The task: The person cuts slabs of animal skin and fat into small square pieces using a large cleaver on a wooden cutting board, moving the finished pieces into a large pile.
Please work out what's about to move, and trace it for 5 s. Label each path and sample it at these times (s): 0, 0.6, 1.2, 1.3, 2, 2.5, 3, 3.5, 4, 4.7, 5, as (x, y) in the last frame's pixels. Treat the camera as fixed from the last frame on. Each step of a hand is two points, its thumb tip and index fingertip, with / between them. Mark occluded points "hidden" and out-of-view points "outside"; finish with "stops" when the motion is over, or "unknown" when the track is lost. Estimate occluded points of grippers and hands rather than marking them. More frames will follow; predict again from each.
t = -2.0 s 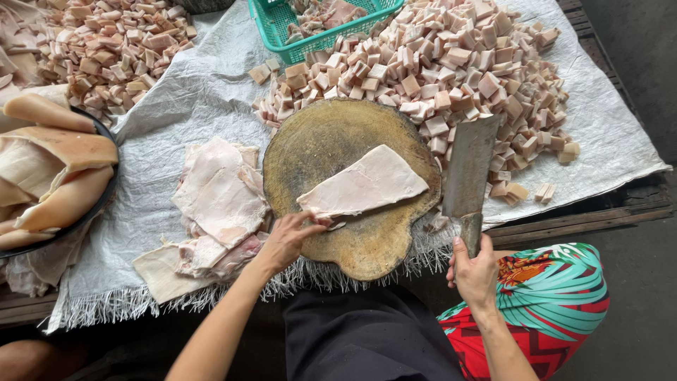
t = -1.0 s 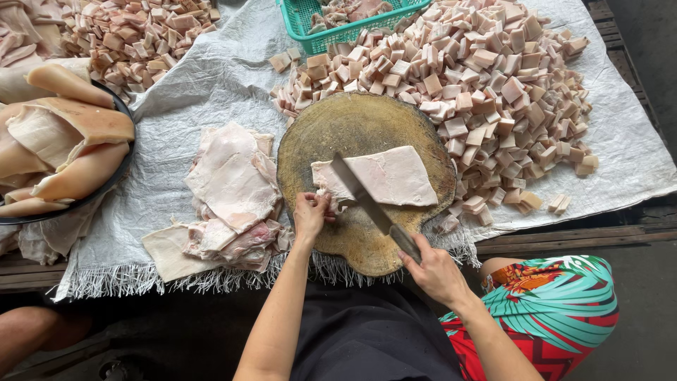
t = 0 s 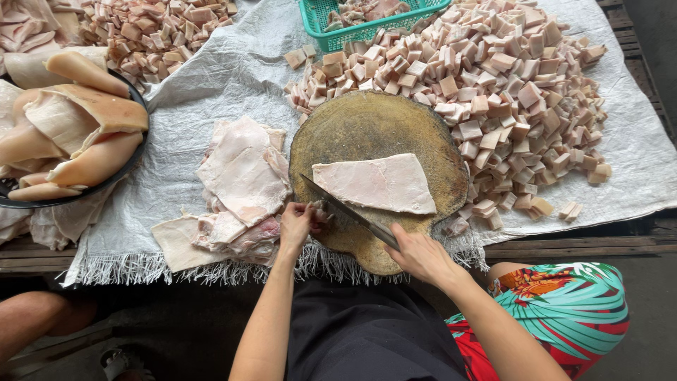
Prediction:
large steel cleaver: (347, 210) (374, 182) (374, 68) (376, 64) (434, 168) (415, 180) (401, 172) (395, 160) (426, 135) (421, 189) (403, 129)
pale tapered slab of skin: (377, 184) (377, 184) (377, 184) (377, 184) (380, 184) (374, 191) (373, 194) (372, 190) (359, 199) (364, 195) (364, 194)
small ragged scrap of fat: (317, 213) (324, 169) (340, 32) (334, 11) hidden hidden hidden hidden hidden hidden hidden
left hand: (312, 205)/(308, 208) (320, 173)/(319, 167) (338, 26)/(335, 25) (336, 16)/(328, 6) (341, 182)/(328, 174) (344, 189)/(331, 180) (345, 192)/(334, 187) (381, 178)/(389, 164) (374, 187)/(381, 186) (362, 184)/(355, 171) (363, 185)/(355, 174)
right hand: (386, 247)/(396, 233) (403, 240)/(405, 237) (384, 106)/(386, 117) (384, 105)/(387, 115) (441, 231)/(454, 221) (427, 238)/(439, 231) (413, 220)/(429, 213) (407, 212)/(422, 207) (442, 206)/(451, 201) (434, 247)/(444, 241) (420, 224)/(436, 207)

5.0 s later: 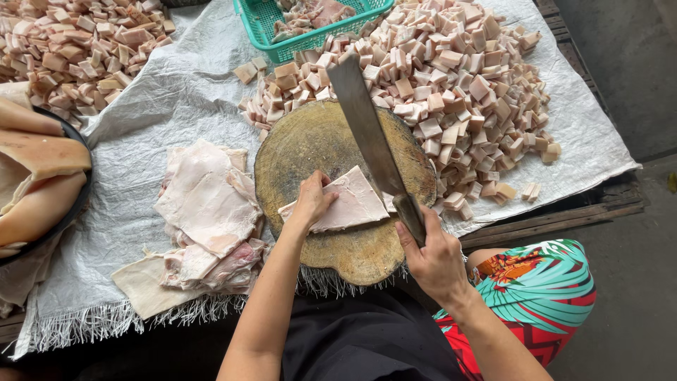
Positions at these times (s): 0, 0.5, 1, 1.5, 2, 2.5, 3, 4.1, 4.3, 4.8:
large steel cleaver: (371, 138) (349, 178) (360, 158) (364, 196) (363, 163) (342, 194) (335, 170) (328, 201) (320, 186) (327, 197)
pale tapered slab of skin: (341, 203) (331, 204) (326, 212) (327, 213) (328, 204) (322, 207) (314, 212) stops
left hand: (337, 193)/(327, 183) (335, 198)/(330, 180) (325, 204)/(334, 197) (324, 207)/(331, 200) (318, 195)/(311, 190) (319, 198)/(318, 191) (313, 204)/(305, 191) (314, 199)/(309, 195) (313, 202)/(312, 196) (302, 206)/(297, 196)
right hand: (401, 228)/(414, 209) (372, 225)/(384, 221) (383, 207)/(392, 202) (388, 246)/(400, 233) (392, 237)/(401, 224) (368, 251)/(382, 242) (361, 216)/(370, 218) (355, 253)/(369, 247) (350, 233)/(358, 228) (360, 245)/(369, 234)

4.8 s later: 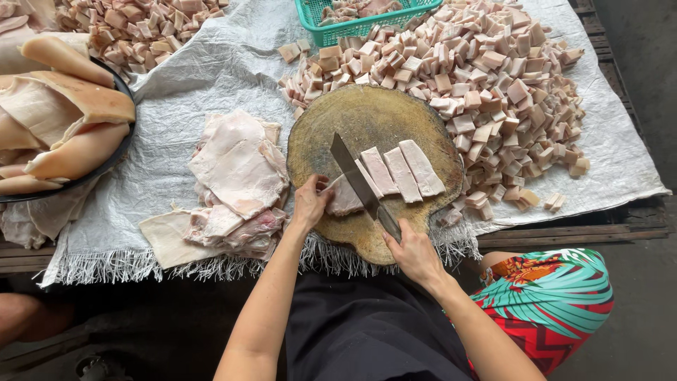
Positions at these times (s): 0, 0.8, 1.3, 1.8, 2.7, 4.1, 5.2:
large steel cleaver: (359, 182) (337, 185) (409, 154) (394, 187) (439, 171) (453, 169) (455, 182)
pale tapered slab of skin: (342, 195) (332, 199) (315, 187) (313, 190) (401, 188) (403, 174) hidden
long pale strip of skin: (421, 167) (421, 167) (421, 167) (384, 179) (364, 177) (364, 177) (376, 204)
long pale strip of skin: (402, 175) (402, 175) (402, 175) (369, 186) (362, 179) stops
pale strip of skin: (379, 170) (379, 170) (379, 170) (348, 177) (325, 191) stops
pale strip of skin: (367, 178) (367, 178) (367, 178) (337, 180) hidden hidden hidden
short pinkish strip of skin: hidden (350, 191) (350, 191) (328, 182) (317, 168) stops
left hand: (330, 190)/(326, 181) (335, 199)/(328, 189) (309, 187)/(307, 184) (315, 192)/(312, 186) (396, 186)/(391, 182) (408, 176)/(404, 168) (378, 183)/(367, 181)
right hand: (385, 232)/(395, 223) (370, 237)/(381, 230) (426, 219)/(433, 225) (409, 243)/(422, 238) (450, 235)/(459, 230) (455, 225)/(470, 225) (454, 242)/(466, 241)

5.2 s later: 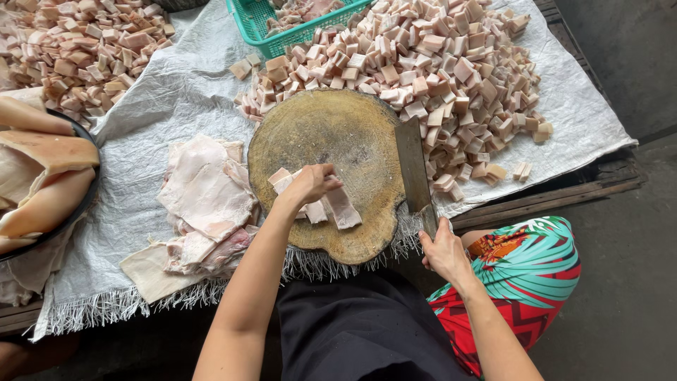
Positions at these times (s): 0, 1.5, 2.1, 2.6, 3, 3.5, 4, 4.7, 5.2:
large steel cleaver: (414, 171) (374, 123) (377, 148) (360, 169) (356, 126) (366, 151) (365, 181) (366, 122) (367, 150)
long pale strip of skin: (340, 204) (358, 185) (355, 187) (355, 188) (355, 187) (351, 188) hidden hidden hidden
long pale strip of skin: (314, 210) (314, 210) (314, 210) (314, 210) (314, 210) (314, 210) (304, 192) (351, 182) (349, 182)
left hand: (342, 183)/(332, 182) (343, 191)/(339, 190) (345, 189)/(342, 190) (346, 188)/(342, 186) (347, 188)/(345, 187) (321, 179)/(322, 172) (303, 185)/(294, 183) (346, 187)/(342, 184) (348, 186)/(348, 184)
right hand: (420, 230)/(434, 227) (397, 200)/(408, 192) (395, 204)/(404, 202) (384, 219)/(397, 216) (382, 210)/(392, 199) (386, 213)/(391, 213) (391, 232)/(402, 226) (388, 207)/(400, 198) (390, 211)/(400, 212)

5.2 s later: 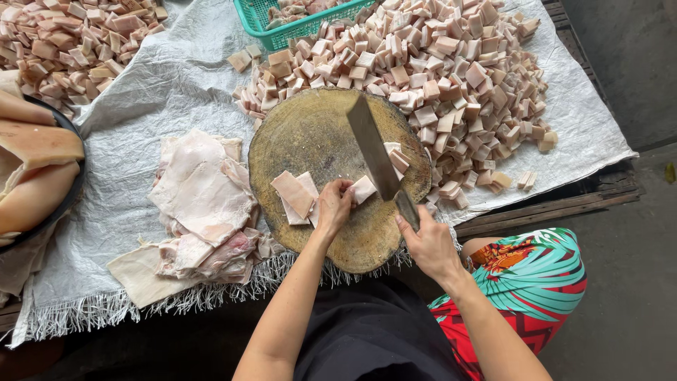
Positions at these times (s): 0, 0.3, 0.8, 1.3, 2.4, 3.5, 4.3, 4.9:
large steel cleaver: (377, 153) (362, 152) (404, 161) (359, 180) (393, 171) (378, 137) (375, 116) (366, 143)
short pinkish strip of skin: (293, 194) (293, 194) (293, 194) (299, 202) (371, 241) (354, 194) (346, 189) (341, 187)
left hand: (352, 188)/(352, 186) (349, 188)/(348, 182) (351, 183)/(348, 171) (287, 190)/(278, 187) (344, 209)/(346, 207) (344, 187)/(342, 184) (346, 182)/(344, 182) (343, 181)/(346, 180)
right hand: (399, 219)/(409, 219) (387, 222)/(400, 214) (421, 205)/(417, 215) (393, 235)/(404, 232) (408, 226)/(423, 219) (404, 216)/(414, 206) (396, 211)/(408, 201) (389, 213)/(400, 209)

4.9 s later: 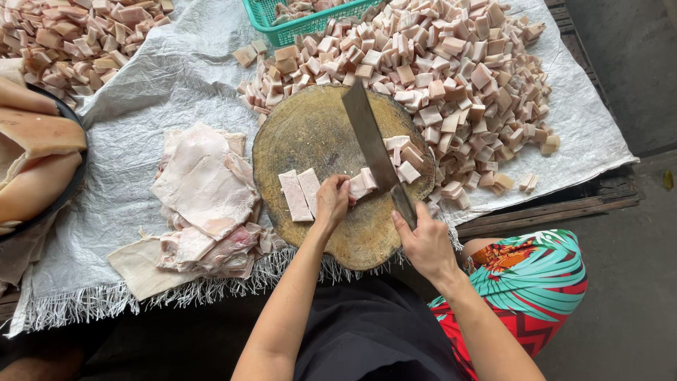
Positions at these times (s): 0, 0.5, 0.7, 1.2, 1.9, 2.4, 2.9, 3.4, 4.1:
large steel cleaver: (373, 143) (362, 170) (391, 153) (429, 145) (391, 184) (408, 182) (386, 160) (389, 160) (372, 158)
pale strip of skin: (310, 187) (310, 187) (310, 187) (310, 187) (327, 202) (372, 188) (358, 193) (352, 193) (347, 193)
small bunch of square skin pieces: (404, 158) (404, 158) (404, 158) (411, 143) (387, 127) stops
left hand: (347, 180)/(349, 180) (353, 191)/(348, 182) (363, 193)/(351, 176) (404, 174)/(376, 136) (317, 189)/(305, 172) (345, 185)/(343, 183) (334, 193)/(332, 190) (334, 193)/(334, 190) (336, 191)/(337, 186)
right hand: (394, 213)/(405, 210) (386, 222)/(398, 222) (409, 212)/(412, 221) (427, 206)/(435, 211) (417, 238)/(425, 229) (426, 242)/(440, 234) (408, 246)/(418, 232) (413, 237)/(421, 225) (399, 240)/(407, 230)

